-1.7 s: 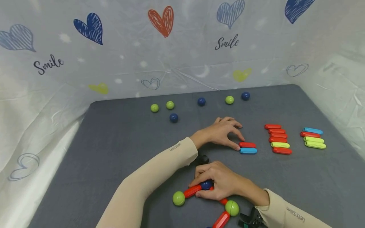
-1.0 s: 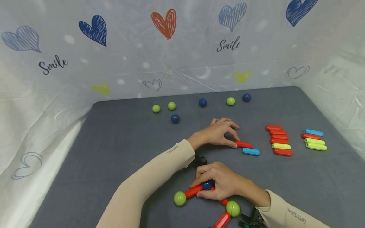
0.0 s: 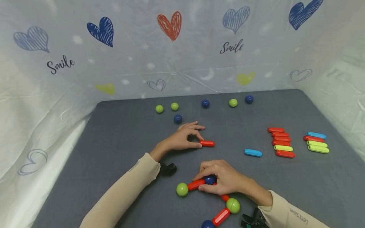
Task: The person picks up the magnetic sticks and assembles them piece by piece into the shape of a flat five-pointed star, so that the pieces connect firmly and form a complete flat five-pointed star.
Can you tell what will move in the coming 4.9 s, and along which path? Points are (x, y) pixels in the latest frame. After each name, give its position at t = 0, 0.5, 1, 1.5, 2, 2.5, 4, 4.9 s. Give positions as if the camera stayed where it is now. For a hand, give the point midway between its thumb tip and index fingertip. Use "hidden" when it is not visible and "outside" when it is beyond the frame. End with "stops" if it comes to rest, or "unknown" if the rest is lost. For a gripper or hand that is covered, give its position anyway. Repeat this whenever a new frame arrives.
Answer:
magnetic stick and ball assembly: (211, 198) (210, 191) (206, 175) (205, 161) (204, 155) (204, 148) (184, 157) (184, 156)
red magnetic stick: (207, 144) (195, 147) (185, 145) (180, 140) (181, 141) (192, 129) (196, 137) (195, 138)
left hand: (201, 145) (189, 149) (180, 148) (175, 143) (176, 144) (181, 146) (177, 139) (176, 138)
right hand: (194, 186) (195, 179) (195, 161) (199, 148) (202, 143) (208, 136) (199, 147) (242, 151)

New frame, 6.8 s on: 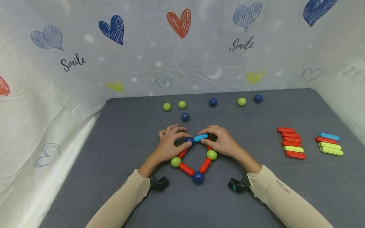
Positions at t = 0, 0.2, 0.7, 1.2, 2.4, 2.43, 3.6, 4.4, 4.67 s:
red magnetic stick: (209, 146) (209, 145) (205, 143) (205, 143) (203, 142) (203, 142) (203, 142) (203, 139) (203, 138)
light blue magnetic stick: (201, 137) (199, 139) (193, 139) (193, 139) (190, 138) stops
dark blue magnetic ball: (213, 102) (213, 102) (213, 102) (213, 102) (206, 120) (205, 120) (200, 131) (196, 130) (196, 129)
right hand: (199, 139) (198, 140) (205, 130) (216, 108) (205, 120) (205, 121) (200, 131) (203, 144) (203, 142)

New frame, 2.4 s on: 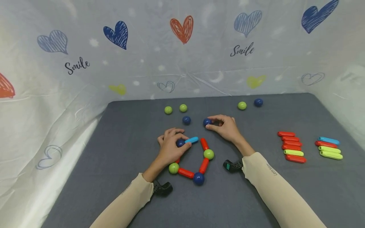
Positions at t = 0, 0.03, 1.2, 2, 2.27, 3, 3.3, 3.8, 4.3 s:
magnetic stick and ball assembly: (193, 160) (193, 160) (194, 157) (195, 156) (195, 155) (194, 148) (199, 144) stops
red magnetic stick: (204, 144) (204, 144) (204, 144) (204, 141) (205, 140) (200, 134) (205, 130) stops
light blue magnetic stick: (192, 141) (192, 141) (192, 139) (190, 138) (190, 139) (186, 133) (191, 130) stops
dark blue magnetic ball: (207, 123) (207, 123) (201, 134) (198, 133) (198, 132) (194, 127) (198, 123) stops
left hand: (188, 142) (188, 142) (189, 141) (186, 141) (186, 141) (183, 136) (188, 139) (189, 149) (190, 150)
right hand: (206, 123) (206, 124) (201, 134) (205, 147) (205, 145) (203, 152) (210, 149) stops

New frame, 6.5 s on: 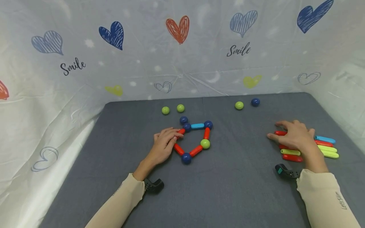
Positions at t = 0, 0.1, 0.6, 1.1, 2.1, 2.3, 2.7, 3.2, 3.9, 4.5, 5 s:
magnetic stick and ball assembly: (192, 140) (192, 140) (192, 140) (192, 138) (194, 137) (194, 137) (193, 137) (193, 135) stops
red magnetic stick: (207, 134) (206, 134) (206, 134) (206, 131) (207, 129) (207, 129) (206, 129) (205, 127) stops
light blue magnetic stick: (197, 126) (197, 126) (197, 126) (197, 124) (197, 123) (197, 123) (196, 122) (195, 121) stops
dark blue magnetic ball: (208, 125) (208, 125) (208, 125) (208, 123) (207, 121) (207, 121) (206, 120) (205, 119) stops
red magnetic stick: (282, 133) (281, 133) (259, 133) (230, 141) (203, 158) (203, 158) (202, 159) (201, 156) (198, 153) stops
red magnetic stick: (287, 138) (287, 138) (287, 138) (287, 138) (287, 138) (287, 138) (287, 138) (287, 138) (287, 138) (287, 138) (277, 135)
left hand: (178, 137) (178, 137) (190, 155) (190, 157) (191, 158) (191, 157) (191, 157) (189, 155) (188, 150) stops
right hand: (273, 129) (273, 130) (253, 133) (226, 143) (200, 162) (200, 162) (214, 150) (242, 134) (273, 133) (280, 135) (269, 135)

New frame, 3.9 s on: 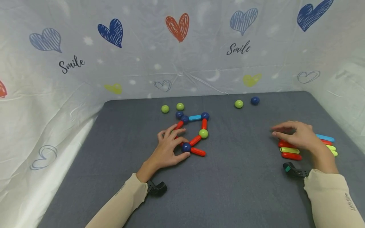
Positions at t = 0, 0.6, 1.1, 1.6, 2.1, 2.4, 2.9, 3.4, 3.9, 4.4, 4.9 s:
red magnetic stick: (287, 136) (286, 136) (277, 133) (265, 132) (252, 134) (241, 135) (223, 140) (215, 143) (209, 148) stops
left hand: (188, 149) (188, 149) (189, 147) (190, 147) (191, 148) (191, 148) (194, 149) (196, 150) (197, 155) stops
right hand: (272, 132) (279, 134) (268, 133) (259, 132) (249, 134) (239, 137) (221, 143) (212, 146) (210, 151) stops

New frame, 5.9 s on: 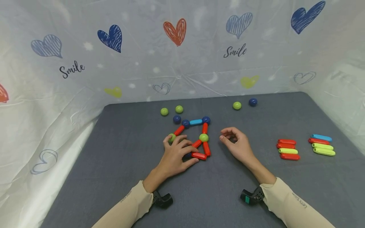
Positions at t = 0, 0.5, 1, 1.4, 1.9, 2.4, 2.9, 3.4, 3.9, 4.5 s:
green magnetic ball: (237, 105) (237, 105) (237, 105) (237, 105) (231, 110) (226, 120) (220, 135) (215, 152) (209, 158) (209, 157)
right hand: (220, 135) (230, 127) (238, 110) (237, 104) (230, 109) (225, 120) (219, 136) (215, 153) (210, 159) (209, 158)

